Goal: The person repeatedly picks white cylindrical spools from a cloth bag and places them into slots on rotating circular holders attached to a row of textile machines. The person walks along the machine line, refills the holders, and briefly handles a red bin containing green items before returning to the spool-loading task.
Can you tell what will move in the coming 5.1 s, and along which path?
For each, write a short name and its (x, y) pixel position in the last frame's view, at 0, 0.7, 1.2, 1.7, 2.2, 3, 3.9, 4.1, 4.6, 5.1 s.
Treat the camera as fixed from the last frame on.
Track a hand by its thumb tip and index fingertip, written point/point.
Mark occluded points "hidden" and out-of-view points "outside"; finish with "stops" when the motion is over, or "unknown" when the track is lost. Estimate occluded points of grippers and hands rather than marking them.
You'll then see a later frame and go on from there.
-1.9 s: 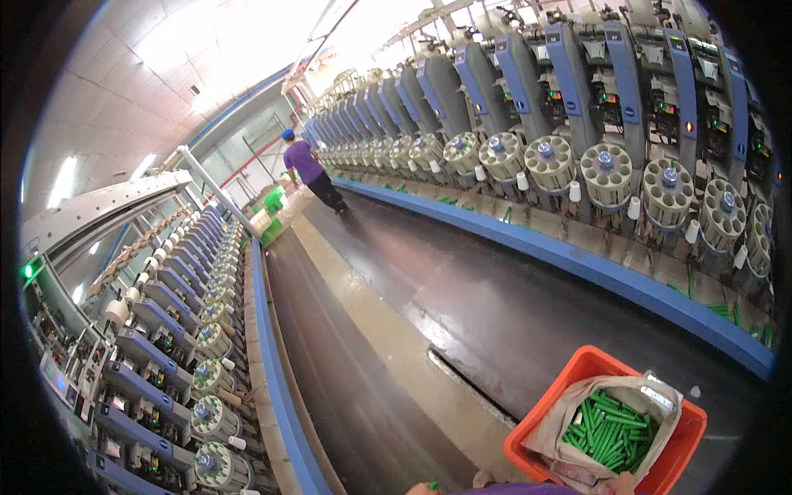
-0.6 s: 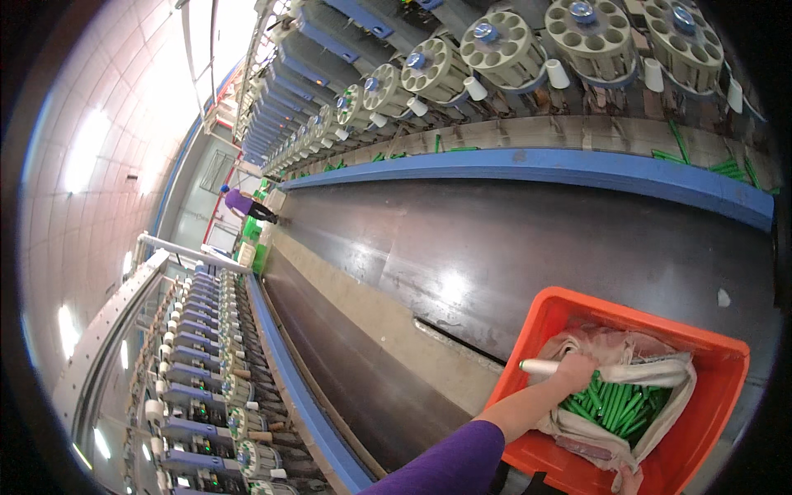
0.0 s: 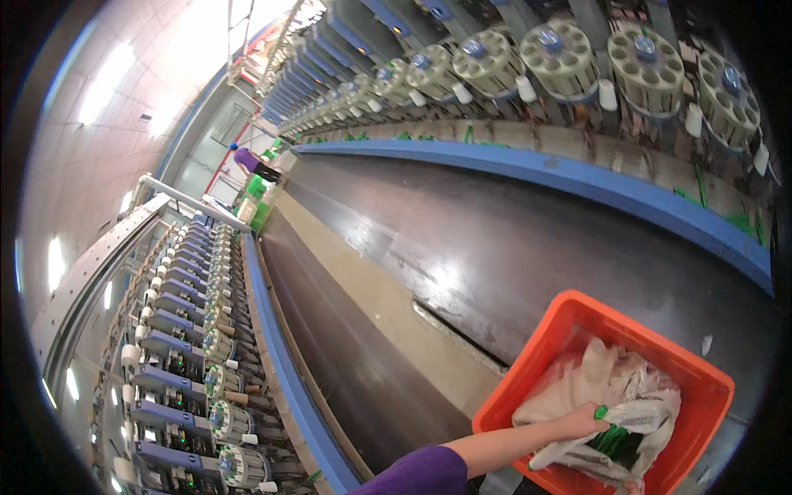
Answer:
cloth bag of green tubes: (600, 415) outside (307, 307) (431, 294) (433, 295) (433, 295) hidden hidden hidden hidden
white yarn spool with green tip: (603, 415) outside (240, 277) (384, 335) (376, 401) (280, 300) (229, 266) (213, 285) hidden hidden
left hand: (605, 426)/(601, 423) (363, 453)/(415, 406) (220, 237)/(233, 219) (393, 312)/(391, 314) (390, 382)/(392, 383) (276, 283)/(281, 283) (225, 270)/(226, 270) (210, 288)/(210, 289) (211, 319)/(208, 323) (212, 285)/(211, 286)

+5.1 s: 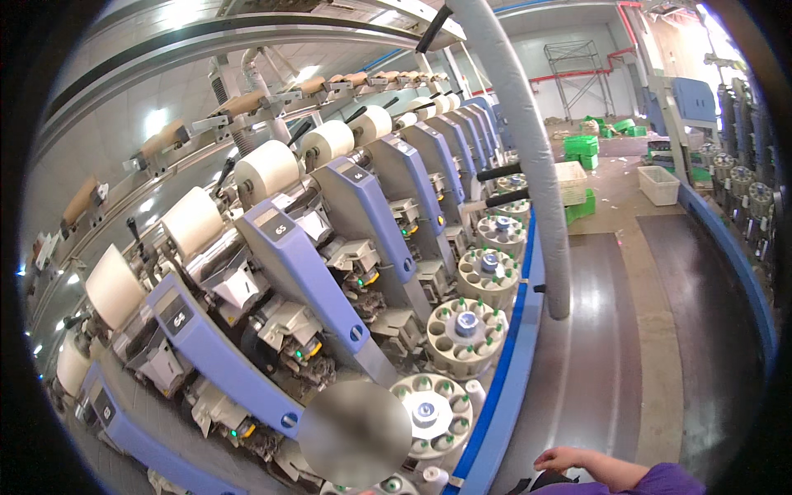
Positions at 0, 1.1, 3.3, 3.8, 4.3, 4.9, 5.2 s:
large white yarn cone: (325, 145) (342, 135) (340, 139) (358, 131) (358, 131) (358, 131) hidden
left hand: outside/(369, 490) (338, 155)/(331, 142) (330, 135)/(327, 134) (379, 174)/(375, 170) (462, 275)/(466, 277) (510, 283)/(517, 278) (551, 297)/(558, 285)
right hand: (534, 470)/(535, 467) (432, 224)/(437, 220) unknown

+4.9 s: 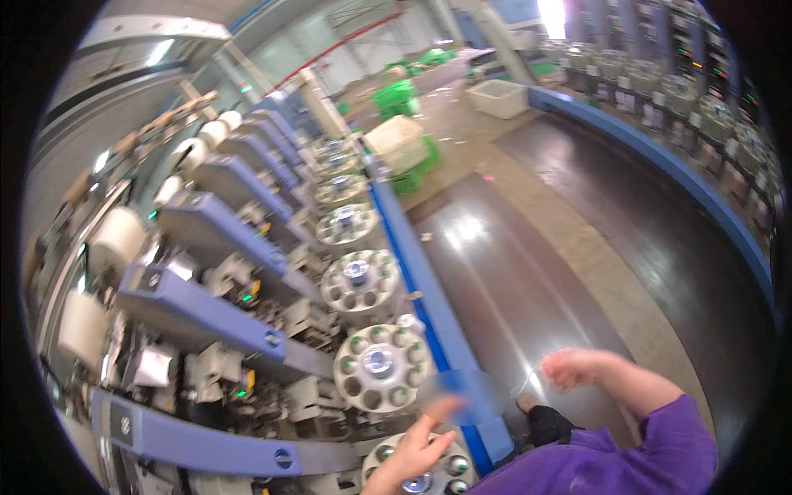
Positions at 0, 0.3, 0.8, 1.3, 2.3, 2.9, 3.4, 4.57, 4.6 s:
left hand: (449, 435)/(453, 415) (522, 411)/(519, 380) unknown
right hand: (546, 370)/(550, 376) (705, 430)/(711, 430) (694, 481)/(690, 485) outside unknown

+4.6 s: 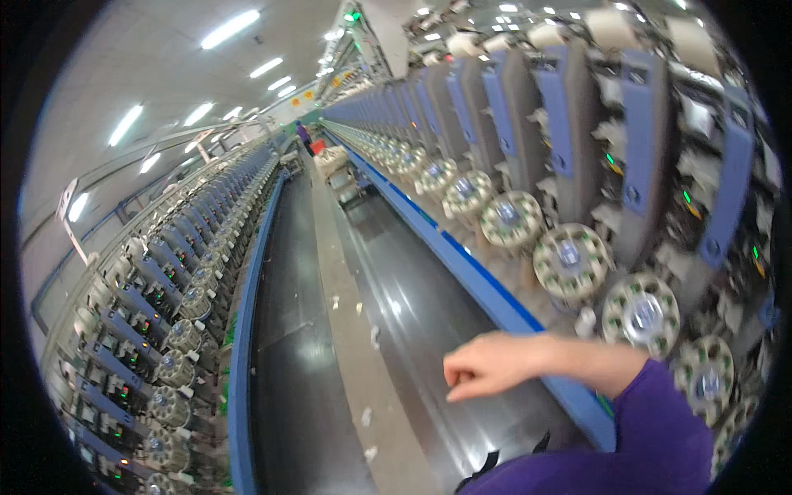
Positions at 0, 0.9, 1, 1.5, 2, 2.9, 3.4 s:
left hand: outside (329, 288)/(328, 294) (326, 301)/(325, 308) (316, 218)/(315, 221) (316, 225)/(315, 229) (318, 163)/(318, 164) (325, 160)/(325, 162)
right hand: (450, 402)/(461, 384) (431, 255)/(440, 258) (402, 238)/(408, 242) (416, 233)/(418, 237) (365, 178)/(367, 181) (350, 161)/(353, 161) (339, 161)/(340, 161)

